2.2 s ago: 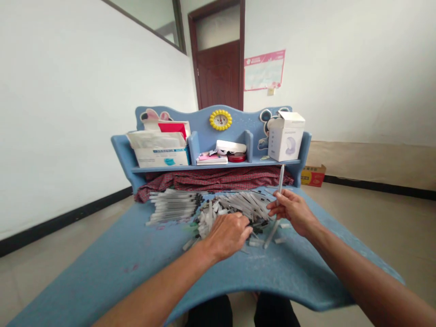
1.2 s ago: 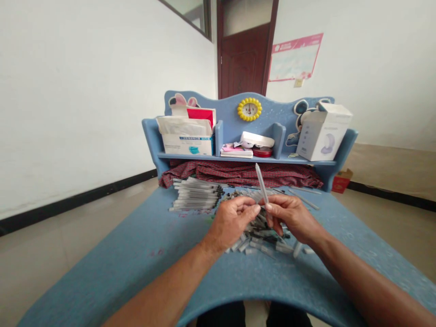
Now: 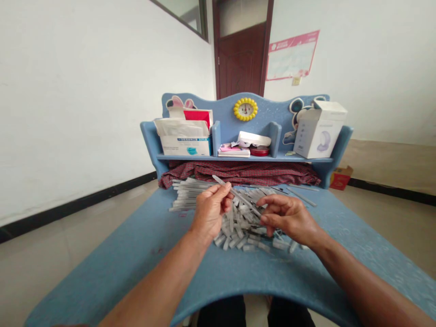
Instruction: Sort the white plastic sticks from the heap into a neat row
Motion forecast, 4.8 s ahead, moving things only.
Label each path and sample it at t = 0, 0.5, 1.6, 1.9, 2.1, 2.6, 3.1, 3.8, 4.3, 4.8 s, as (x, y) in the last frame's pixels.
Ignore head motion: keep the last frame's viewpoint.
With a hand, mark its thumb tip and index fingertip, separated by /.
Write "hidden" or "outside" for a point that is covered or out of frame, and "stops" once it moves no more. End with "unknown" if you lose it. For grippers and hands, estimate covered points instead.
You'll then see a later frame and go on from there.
translucent white plastic stick: (237, 195) (223, 188) hidden hidden hidden hidden hidden hidden hidden hidden
left hand: (234, 185)/(230, 195) (232, 187)/(225, 196) (201, 202)/(203, 207) (199, 212)/(199, 213) (196, 214)/(198, 216) (247, 219)/(247, 222) (250, 215)/(253, 217) (247, 219)/(252, 220) (247, 219)/(251, 220) (249, 223)/(253, 224)
right hand: (262, 217)/(259, 208) (286, 198)/(284, 195) (276, 207)/(276, 212) (275, 207)/(274, 213) (274, 207)/(273, 213) (268, 206)/(276, 225) (268, 210)/(270, 213) (262, 209)/(264, 215) (261, 210)/(267, 222) (264, 216)/(267, 218)

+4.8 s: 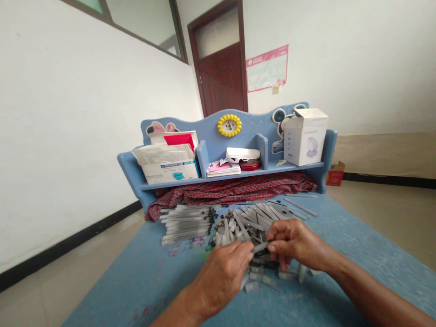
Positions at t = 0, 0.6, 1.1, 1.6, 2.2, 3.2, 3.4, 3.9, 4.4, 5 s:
translucent white plastic stick: (258, 248) (255, 246) (261, 253) (261, 254) (221, 220) (253, 238) (253, 237) (273, 237) hidden hidden
left hand: (250, 257)/(255, 256) (249, 255)/(254, 253) (254, 262)/(259, 262) (256, 263)/(260, 262) (221, 226)/(224, 226) (243, 248)/(245, 244) (241, 244)/(241, 245) (222, 256)/(217, 264) (299, 305)/(291, 301) (285, 294)/(276, 288)
right hand: (265, 248)/(270, 246) (283, 247)/(285, 245) (273, 245)/(286, 252) (271, 252)/(284, 258) (291, 204)/(297, 211) (271, 234)/(279, 245) (272, 235)/(282, 244) (303, 241)/(325, 255) (309, 237)/(314, 248) (285, 211)/(289, 219)

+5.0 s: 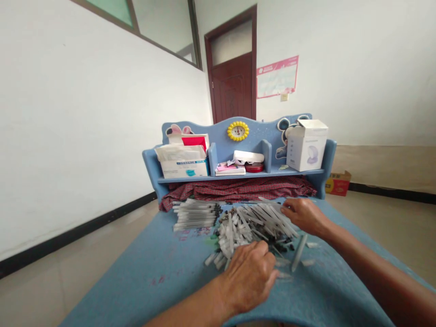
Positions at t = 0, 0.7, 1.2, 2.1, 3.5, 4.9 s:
left hand: (276, 274)/(269, 269) (200, 227)/(202, 228) (220, 226)/(221, 227) (244, 234)/(241, 238) (244, 234)/(242, 239) (246, 237)/(243, 242)
right hand: (282, 209)/(285, 216) (272, 208)/(278, 217) (264, 218)/(267, 227) (256, 227)/(269, 241) (254, 228)/(258, 234) (266, 215)/(267, 218)

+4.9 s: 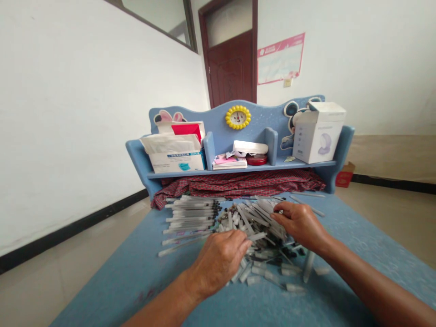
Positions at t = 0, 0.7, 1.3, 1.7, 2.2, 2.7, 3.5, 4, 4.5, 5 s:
translucent white plastic stick: (253, 238) (253, 239) (254, 241) (243, 226) (236, 219) (243, 227) (257, 225) (287, 266) outside (382, 287)
left hand: (249, 244)/(246, 248) (248, 244)/(245, 249) (250, 247)/(247, 252) (239, 231)/(238, 235) (235, 224)/(234, 228) (241, 233)/(239, 238) (245, 233)/(244, 230) (265, 282)/(257, 283) outside (342, 290)/(332, 286)
right hand: (272, 215)/(273, 218) (266, 226)/(268, 230) (262, 240)/(275, 250) (279, 210)/(294, 223) (289, 194)/(300, 207) (280, 204)/(292, 217) (277, 224)/(284, 230) (324, 277)/(332, 286) outside outside

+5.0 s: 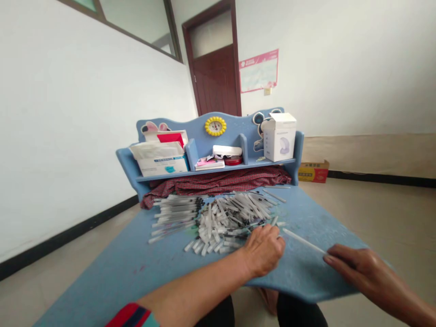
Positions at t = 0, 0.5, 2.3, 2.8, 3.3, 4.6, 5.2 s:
translucent white plastic stick: (305, 243) (276, 226) hidden hidden hidden hidden hidden
left hand: (282, 249)/(278, 249) (271, 264)/(264, 262) (173, 242)/(177, 243) (182, 231)/(183, 232) (216, 217)/(217, 220) (219, 220)/(222, 223) (220, 221)/(223, 224)
right hand: (325, 259)/(329, 274) (293, 232)/(294, 236) unknown

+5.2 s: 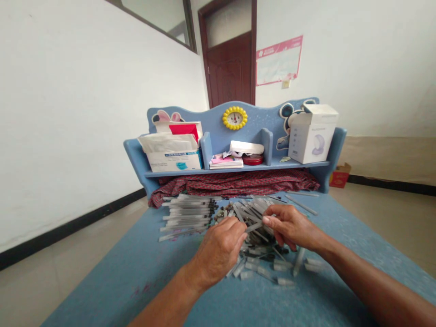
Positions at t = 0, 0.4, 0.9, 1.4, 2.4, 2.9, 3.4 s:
translucent white plastic stick: (251, 228) (252, 229) (256, 232) (253, 234) (257, 239) (246, 228) (228, 210)
left hand: (244, 235)/(247, 239) (244, 235)/(248, 239) (248, 238)/(251, 242) (246, 240)/(244, 253) (249, 244)/(249, 254) (240, 233)/(240, 242) (226, 215)/(227, 218)
right hand: (261, 221)/(264, 227) (261, 222)/(270, 233) (264, 227)/(272, 235) (273, 234)/(274, 231) (267, 233)/(277, 243) (276, 216)/(281, 219) (279, 210)/(282, 214)

